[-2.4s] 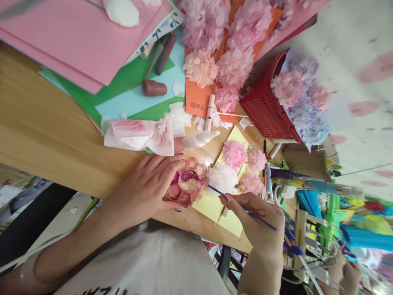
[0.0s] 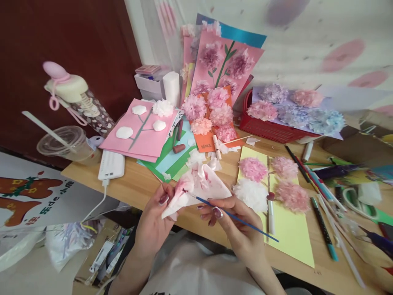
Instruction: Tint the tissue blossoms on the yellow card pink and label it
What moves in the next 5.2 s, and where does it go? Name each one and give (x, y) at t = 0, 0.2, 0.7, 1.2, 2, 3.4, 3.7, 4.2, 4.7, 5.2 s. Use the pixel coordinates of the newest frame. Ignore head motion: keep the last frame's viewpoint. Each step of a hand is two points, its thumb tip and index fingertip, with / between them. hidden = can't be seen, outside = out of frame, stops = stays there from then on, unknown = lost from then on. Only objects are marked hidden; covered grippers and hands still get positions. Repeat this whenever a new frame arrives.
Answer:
thin blue paintbrush: (232, 216) (246, 218) (226, 224) (224, 219) (222, 207) (221, 217) (224, 215) (226, 219) (228, 217) (227, 222)
pink-stained white tissue: (194, 188) (210, 187) (196, 203) (198, 197) (196, 184) (195, 189) (196, 189) (196, 189) (197, 178) (198, 178)
left hand: (175, 195)/(170, 200) (196, 195)/(189, 183) (188, 203)/(181, 196) (188, 202)/(178, 202) (188, 193)/(183, 194) (186, 193)/(165, 195) (186, 191)/(166, 194) (187, 192)/(164, 194) (183, 187)/(173, 182) (193, 198)/(182, 179)
right hand: (214, 211)/(209, 206) (223, 209)/(222, 213) (245, 237)/(245, 234) (242, 224)/(241, 239) (233, 210)/(230, 215) (237, 222)/(234, 239) (236, 221)/(236, 224) (238, 220)/(236, 236) (237, 222)/(236, 233) (234, 223)/(235, 243)

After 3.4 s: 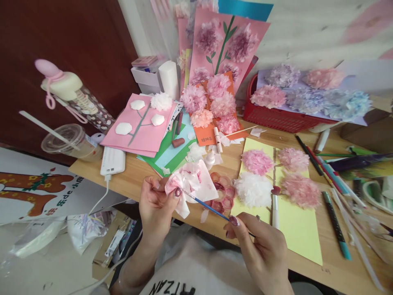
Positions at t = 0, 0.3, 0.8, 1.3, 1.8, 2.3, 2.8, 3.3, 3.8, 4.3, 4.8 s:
thin blue paintbrush: (216, 212) (219, 210) (221, 214) (224, 212) (223, 217) (227, 212) (260, 204) (270, 205) (290, 203) (280, 204) (321, 228)
pink-stained white tissue: (191, 184) (192, 184) (192, 184) (193, 172) (194, 172) (174, 168) (165, 164) stops
small round pink pigment pot: hidden hidden hidden hidden hidden hidden (198, 169) (198, 169) (198, 169) (198, 171) (208, 178)
left hand: (178, 187)/(158, 190) (179, 186)/(160, 188) (180, 187)/(159, 189) (176, 181)/(168, 176) (185, 192)/(176, 174) (172, 182)/(155, 180) (202, 213)/(195, 209) (182, 185)/(183, 185) (195, 175)/(190, 162) (199, 177)/(194, 170) (208, 183)/(213, 173)
right hand: (232, 218)/(230, 235) (232, 217)/(231, 219) (234, 215)/(231, 232) (233, 218)/(232, 229) (229, 219)/(230, 239) (233, 218)/(235, 224) (267, 221)/(259, 227) (274, 220)/(264, 222) (288, 215)/(281, 212) (285, 219)/(284, 205) (333, 239)/(319, 236)

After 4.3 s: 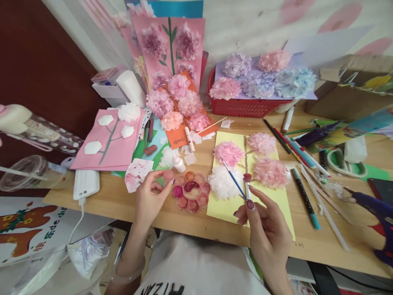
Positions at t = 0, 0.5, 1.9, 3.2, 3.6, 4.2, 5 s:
thin blue paintbrush: (242, 193) (269, 209) (269, 212) (321, 223) (336, 219) (328, 221) (332, 218)
small round pink pigment pot: (168, 175) (176, 181) hidden hidden hidden hidden hidden
left hand: (170, 181)/(166, 175) (178, 186)/(181, 175) (186, 188)/(191, 178) (183, 189)/(190, 180) (186, 191)/(196, 182) (185, 192)/(197, 178) (185, 188)/(193, 180)
right hand: (247, 206)/(245, 193) (284, 217)/(272, 217) (287, 218)/(273, 222) (344, 241)/(325, 238) (352, 239)/(323, 226) (333, 226)/(325, 221) (205, 221)/(206, 220)

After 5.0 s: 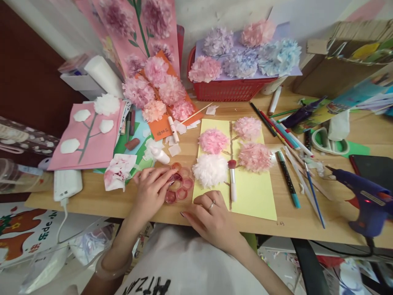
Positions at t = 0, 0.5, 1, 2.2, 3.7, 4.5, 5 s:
white-handled makeup brush: (233, 180) (233, 180) (233, 180) (241, 179) (258, 190) (257, 188) (261, 191)
small round pink pigment pot: hidden hidden hidden (148, 179) (217, 171) (223, 162) (204, 163)
left hand: (169, 179)/(177, 170) (169, 179)/(175, 169) (163, 177)/(167, 165) (150, 178)/(155, 166) (207, 174)/(216, 161) (214, 168)/(224, 157) (200, 159)/(196, 149)
right hand: (188, 210)/(189, 209) (192, 203)/(186, 198) (194, 202)/(185, 201) (244, 197)/(233, 186) (258, 203)/(249, 194) stops

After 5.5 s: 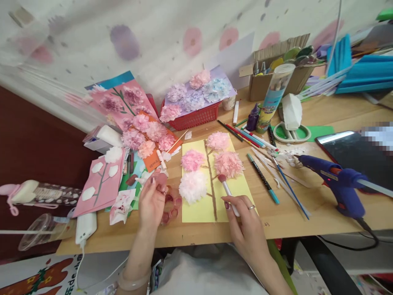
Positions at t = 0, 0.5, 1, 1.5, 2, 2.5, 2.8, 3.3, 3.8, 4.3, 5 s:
white-handled makeup brush: (228, 195) (228, 195) (227, 194) (226, 195) (226, 196) (226, 197) (226, 196) (239, 212) (167, 197) (161, 195) (168, 193)
small round pink pigment pot: (161, 179) (165, 179) (174, 164) (182, 177) (190, 173) (165, 169) (171, 170) stops
left hand: (160, 180)/(164, 178) (169, 180)/(167, 172) (175, 166)/(171, 163) (178, 178)/(179, 167) (186, 175)/(184, 165) (174, 169)/(165, 164) (176, 172)/(171, 162) (146, 199)/(148, 208) (175, 223)/(147, 193) (169, 215)/(147, 193) (171, 218)/(148, 194)
right hand: (230, 207)/(221, 200) (229, 207)/(220, 201) (229, 207)/(222, 201) (227, 206)/(220, 201) (227, 206)/(220, 202) (228, 206)/(221, 202) (228, 207)/(222, 203) (235, 211)/(242, 216) (164, 194)/(172, 198) (158, 194)/(163, 197) (162, 190)/(168, 196)

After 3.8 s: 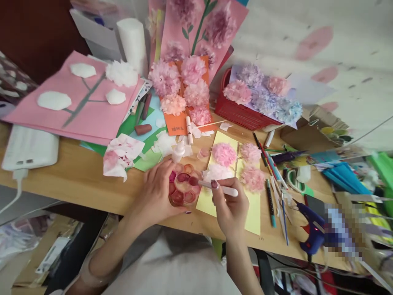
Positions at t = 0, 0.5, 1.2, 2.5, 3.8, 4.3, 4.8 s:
white-handled makeup brush: (214, 186) (197, 176) (207, 180) (263, 188) (278, 185) (262, 176) (248, 186)
left hand: (187, 208)/(178, 164) (184, 197)/(178, 165) (184, 200)/(179, 166) (182, 198)/(178, 167) (183, 192)/(177, 164) (182, 191)/(181, 173) (183, 195)/(177, 171)
right hand: (215, 183)/(216, 189) (194, 174)/(196, 179) (201, 173)/(199, 180) (271, 176)/(266, 186) (276, 170)/(265, 179) (274, 170)/(268, 185) (262, 178)/(259, 194)

